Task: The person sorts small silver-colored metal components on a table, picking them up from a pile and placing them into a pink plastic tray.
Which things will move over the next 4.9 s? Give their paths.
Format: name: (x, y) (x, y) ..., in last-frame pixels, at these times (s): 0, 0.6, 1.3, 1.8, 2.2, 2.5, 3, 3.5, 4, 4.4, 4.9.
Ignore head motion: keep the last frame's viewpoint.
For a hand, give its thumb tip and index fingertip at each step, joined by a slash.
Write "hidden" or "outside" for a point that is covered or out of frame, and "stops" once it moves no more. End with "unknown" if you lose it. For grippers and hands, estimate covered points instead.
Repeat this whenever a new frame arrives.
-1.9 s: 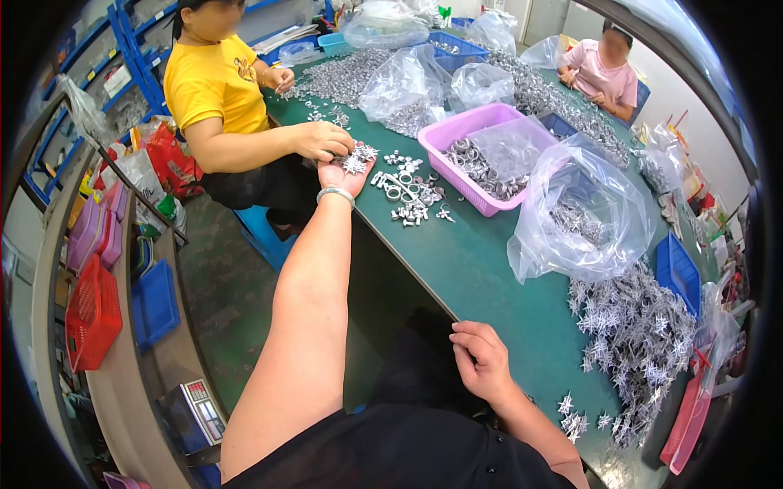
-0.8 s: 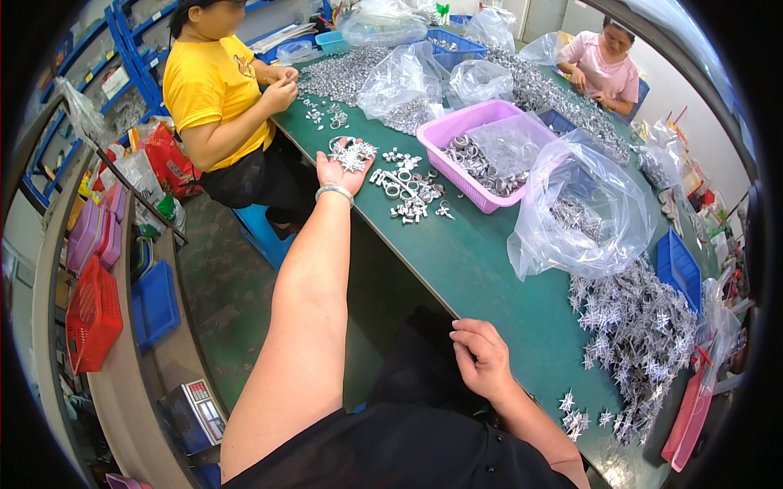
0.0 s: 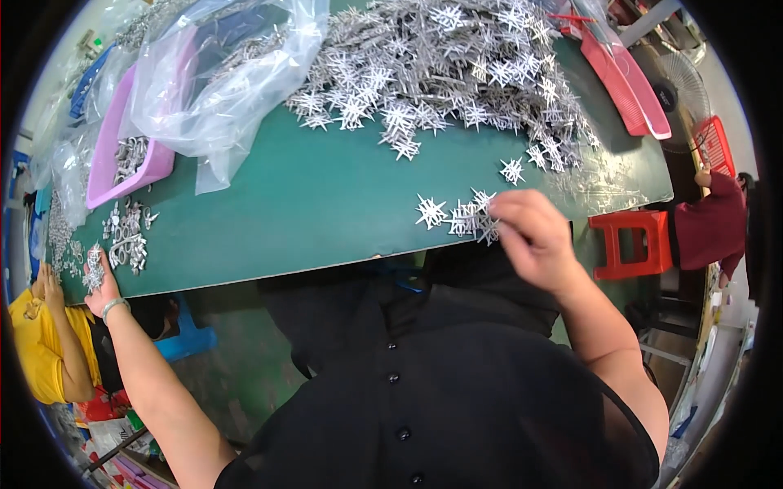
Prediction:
silver metal star piece: (482, 200) (482, 200) (482, 200) (482, 200) (475, 173) (469, 154) (413, 151) (412, 150) (410, 158) (412, 159) (411, 165)
right hand: (498, 229)/(492, 215) (498, 236)/(504, 214) (496, 231)/(504, 211) (512, 202)/(491, 184) (500, 190)/(482, 170) (465, 177)/(474, 142) (409, 166)/(430, 142) (405, 157)/(423, 148) (402, 169)/(428, 157) (405, 171)/(426, 154) (403, 180)/(428, 158)

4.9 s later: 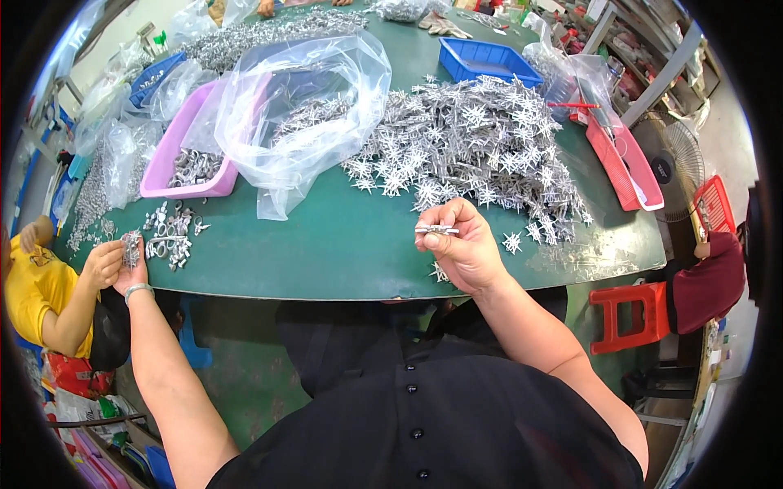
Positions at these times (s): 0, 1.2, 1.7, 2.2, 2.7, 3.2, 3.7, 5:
handful of silver metal star pieces: hidden hidden (141, 256) (335, 257) (299, 244) (295, 246) (308, 256) (296, 256)
silver metal star piece: (437, 229) (433, 223) (434, 220) (381, 227) (377, 248) (384, 247) stops
right hand: (428, 240)/(448, 226) (429, 230)/(439, 220) (437, 210)/(431, 209) (376, 220)/(376, 220) (374, 247)/(377, 232) (380, 169)/(384, 154) unknown

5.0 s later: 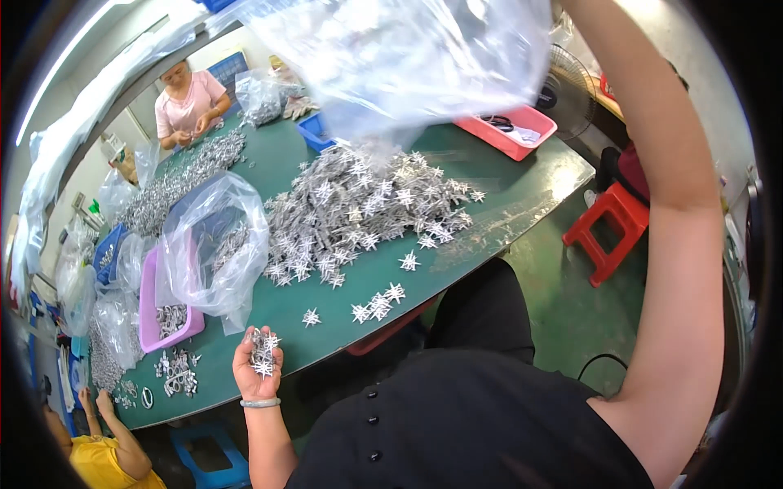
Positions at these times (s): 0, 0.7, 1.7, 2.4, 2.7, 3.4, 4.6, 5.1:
handful of silver metal star pieces: (263, 352) (413, 178) (459, 132) (495, 129) (493, 146) (465, 119) (460, 233) (430, 276)
clear plastic bag: (410, 61) (482, 116) (502, 105) (512, 124) (523, 128) (514, 117) (475, 173) (470, 162)
left hand: (247, 340)/(250, 326) (409, 154)/(412, 150) (456, 103)/(461, 102) (492, 100)/(501, 103) (490, 121)/(495, 124) (469, 97)/(474, 103) (442, 208)/(465, 204) (391, 251)/(426, 239)
right hand: outside (524, 167)/(516, 154) (488, 68)/(482, 66) (500, 77)/(505, 83) (514, 79)/(518, 83) (548, 75)/(541, 71) (506, 172)/(490, 155) (489, 231)/(483, 218)

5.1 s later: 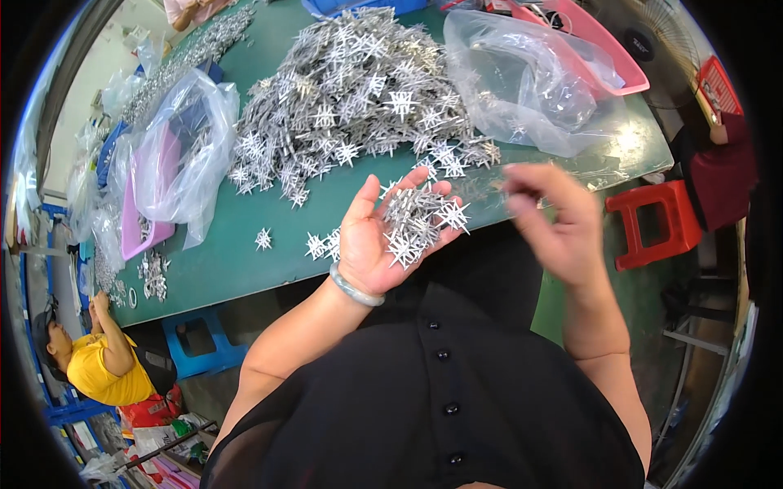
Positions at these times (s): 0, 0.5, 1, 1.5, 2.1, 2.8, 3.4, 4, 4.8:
handful of silver metal star pieces: (417, 222) (342, 247) (330, 245) (336, 243) (338, 241) (339, 240) (356, 261) (278, 281) (146, 336)
silver metal star piece: (454, 215) (379, 230) (370, 230) (379, 227) (381, 229) (381, 229) (369, 214) (267, 240) (131, 327)
left hand: (370, 176)/(426, 169) (298, 211)/(344, 191) (285, 214)/(327, 191) (292, 211)/(334, 189) (294, 206)/(335, 187) (294, 208)/(338, 186) (341, 227)/(365, 214) (254, 248)/(270, 240) (134, 333)/(132, 325)
right hand: (516, 198)/(513, 174) (393, 241)/(389, 211) (381, 242)/(386, 222) (388, 237)/(394, 223) (394, 234)/(390, 222) (394, 234)/(389, 224) (378, 225)/(378, 216) (276, 245)/(269, 239) (133, 322)/(128, 323)

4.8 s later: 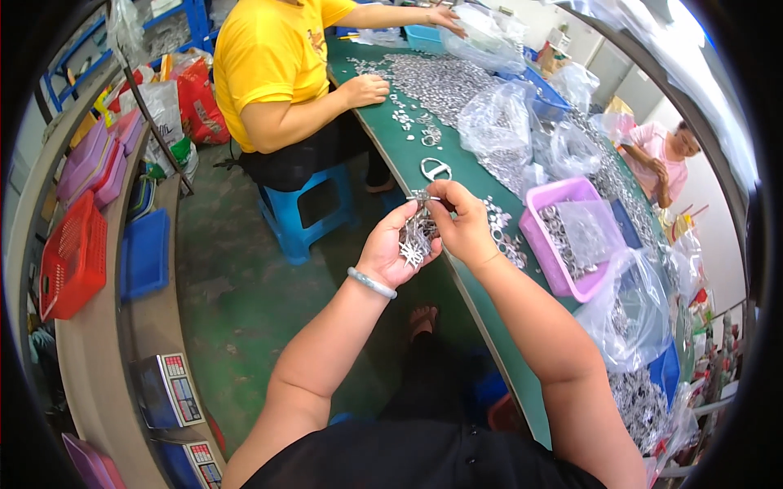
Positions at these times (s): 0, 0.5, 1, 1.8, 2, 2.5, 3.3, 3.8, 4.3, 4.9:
handful of silver metal star pieces: (417, 236) (397, 195) (394, 190) (393, 191) (394, 192) (401, 195) (419, 207) (540, 285) (590, 412) (604, 437)
silver metal star piece: (422, 197) (401, 159) (397, 155) (394, 153) (395, 154) (401, 158) (424, 170) hidden hidden hidden
left hand: (412, 201)/(428, 201) (393, 162)/(406, 162) (389, 158)/(400, 157) (386, 159)/(400, 157) (387, 161)/(401, 158) (395, 163)/(410, 160) (415, 173)/(429, 174) (540, 239)/(567, 259) (606, 376)/(622, 396) (626, 409)/(629, 429)
right hand: (432, 203)/(430, 192) (408, 163)/(406, 152) (406, 157)/(401, 150) (404, 159)/(412, 136) (405, 159)/(414, 137) (412, 162)/(421, 143) (434, 176)/(435, 164) (570, 271)/(570, 261) (619, 408)/(622, 403) (627, 441)/(630, 438)

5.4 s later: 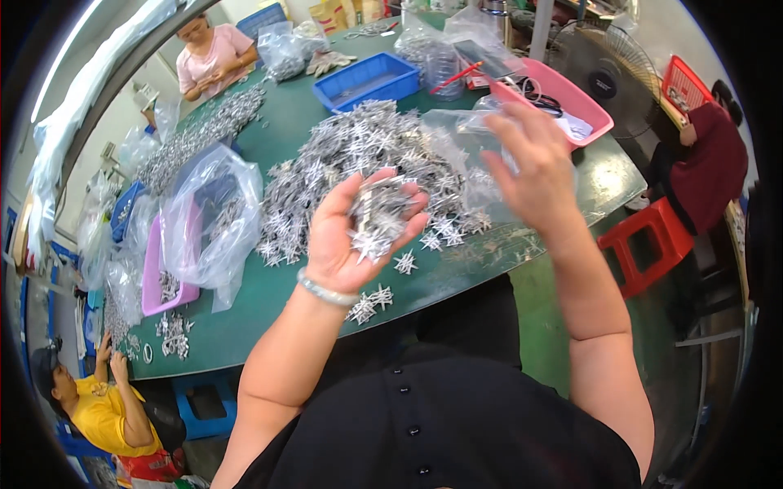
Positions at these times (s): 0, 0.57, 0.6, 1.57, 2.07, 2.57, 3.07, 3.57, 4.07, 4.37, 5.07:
clear plastic bag: (471, 147) (554, 132) (555, 133) (493, 132) stops
left hand: (358, 174)/(394, 170) (565, 108)/(552, 106) (565, 117)/(550, 108) (397, 219)/(409, 188) (325, 331)/(315, 306) (342, 323)/(333, 304) (304, 324)/(294, 307) (305, 316)/(281, 302) (306, 310)/(294, 306) (305, 311)/(295, 309) (331, 314)/(319, 297)
right hand: (492, 157)/(491, 123) (596, 115)/(587, 103) (597, 115)/(589, 103) unknown

